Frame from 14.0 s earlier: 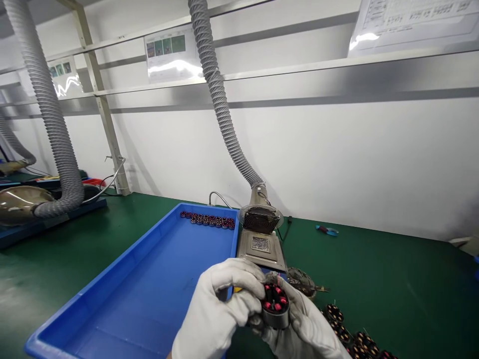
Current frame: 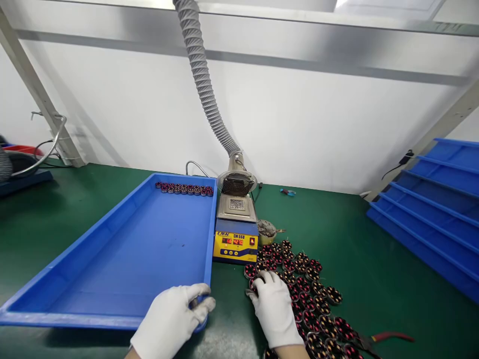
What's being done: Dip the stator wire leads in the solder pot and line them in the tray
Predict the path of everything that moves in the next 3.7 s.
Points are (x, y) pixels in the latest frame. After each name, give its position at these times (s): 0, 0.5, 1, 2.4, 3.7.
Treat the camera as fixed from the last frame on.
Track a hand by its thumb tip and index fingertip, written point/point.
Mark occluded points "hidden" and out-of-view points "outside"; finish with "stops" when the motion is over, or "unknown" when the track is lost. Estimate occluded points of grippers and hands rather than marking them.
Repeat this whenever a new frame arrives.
black stator with red windings: (256, 286) (267, 236) (263, 242) (243, 234) (249, 233)
left hand: (207, 294)/(211, 298) (255, 241)/(267, 221) (257, 237)/(267, 231) (239, 225)/(242, 228) (223, 244)/(242, 230)
right hand: (253, 290)/(249, 290) (286, 233)/(270, 230) (270, 232)/(271, 237) (253, 229)/(243, 221) (259, 230)/(246, 221)

